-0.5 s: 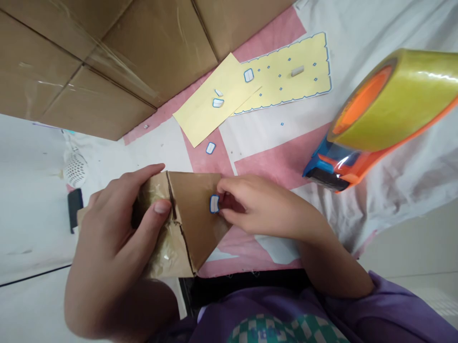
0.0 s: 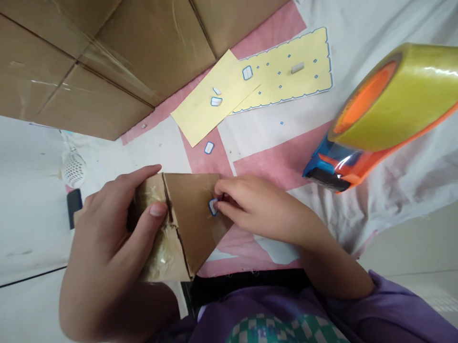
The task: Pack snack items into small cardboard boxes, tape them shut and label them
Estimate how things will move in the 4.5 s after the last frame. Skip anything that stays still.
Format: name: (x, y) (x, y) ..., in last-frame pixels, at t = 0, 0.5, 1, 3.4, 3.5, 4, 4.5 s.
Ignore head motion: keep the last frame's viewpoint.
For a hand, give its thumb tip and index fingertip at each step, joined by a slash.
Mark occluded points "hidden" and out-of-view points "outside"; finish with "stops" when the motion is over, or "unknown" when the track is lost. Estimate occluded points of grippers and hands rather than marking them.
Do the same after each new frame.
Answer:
right hand: (218, 202)/(224, 209) (216, 201)/(227, 212) (220, 205)/(216, 212) (263, 4)/outside (218, 88)/(211, 61) (190, 222)/(172, 206) (181, 226)/(164, 206)

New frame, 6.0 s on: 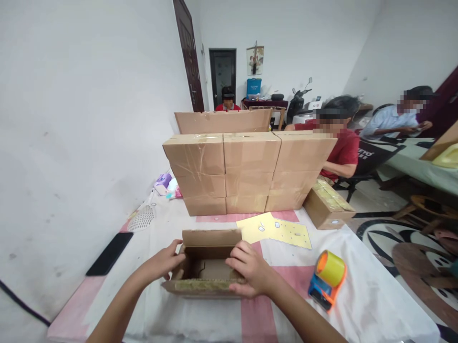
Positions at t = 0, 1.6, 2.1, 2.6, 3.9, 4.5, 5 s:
small cardboard box with flaps: (208, 267) (195, 212) (195, 212) (224, 246) (185, 320) (180, 326) (182, 316)
purple snack pack: (164, 180) hidden (146, 179) (169, 227) (214, 278) (209, 278) (204, 261)

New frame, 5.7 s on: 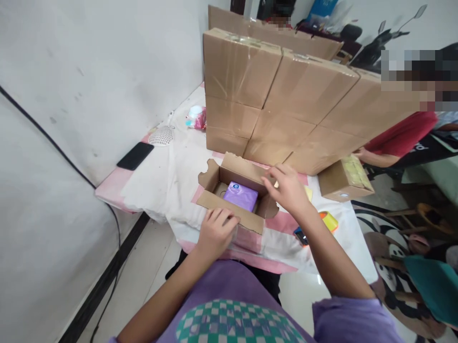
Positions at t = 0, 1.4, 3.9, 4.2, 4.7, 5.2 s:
small cardboard box with flaps: (236, 197) (237, 196) (232, 189) stops
orange and blue tape dispenser: (322, 226) (322, 226) (326, 234) (295, 215) (300, 210) (300, 210)
strip of clear tape: hidden hidden (229, 188) (216, 188) (216, 195) (212, 192)
left hand: (234, 221)/(239, 220) (235, 206)/(242, 186) (204, 184)/(207, 190) (208, 183)/(209, 191) (218, 195)/(216, 205) (211, 194)/(211, 198)
right hand: (264, 179)/(266, 179) (337, 223)/(345, 221) (344, 216)/(328, 217) (309, 201)/(303, 211) (219, 205)/(214, 190) (231, 168)/(222, 163)

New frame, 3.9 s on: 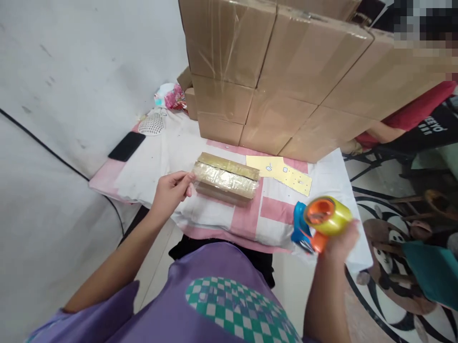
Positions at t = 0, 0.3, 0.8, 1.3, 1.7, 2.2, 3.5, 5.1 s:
orange and blue tape dispenser: (321, 223) (291, 204) (296, 200) stops
strip of clear tape: (218, 178) (204, 179) (204, 186) (199, 183) (196, 176) (198, 163) (200, 167) hidden
left hand: (191, 175)/(195, 181) (195, 174)/(198, 183) (206, 187)/(205, 197) (199, 185)/(200, 190) (197, 182)/(199, 185) (191, 174)/(187, 166) (194, 178)/(192, 178) unknown
right hand: (340, 205)/(324, 206) (305, 190)/(300, 200) (205, 197)/(200, 181) (219, 158)/(209, 152) (201, 162)/(198, 159) (205, 150)/(202, 146) (209, 154)/(209, 159) (290, 177)/(287, 174)

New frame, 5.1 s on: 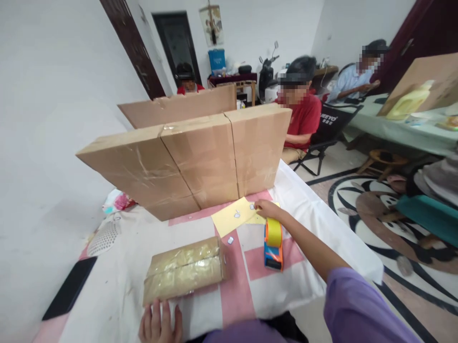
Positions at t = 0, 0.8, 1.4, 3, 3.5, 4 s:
small cardboard box with flaps: (185, 272) (185, 272) (185, 272) (182, 265) (244, 205) (291, 176)
blue-edged white label: (252, 207) (252, 207) (239, 227) (221, 258) hidden hidden
right hand: (259, 212)/(255, 210) (248, 211)/(249, 208) (243, 227)/(237, 220) (216, 291)/(221, 240) (265, 253)/(286, 219) (283, 189)/(312, 184)

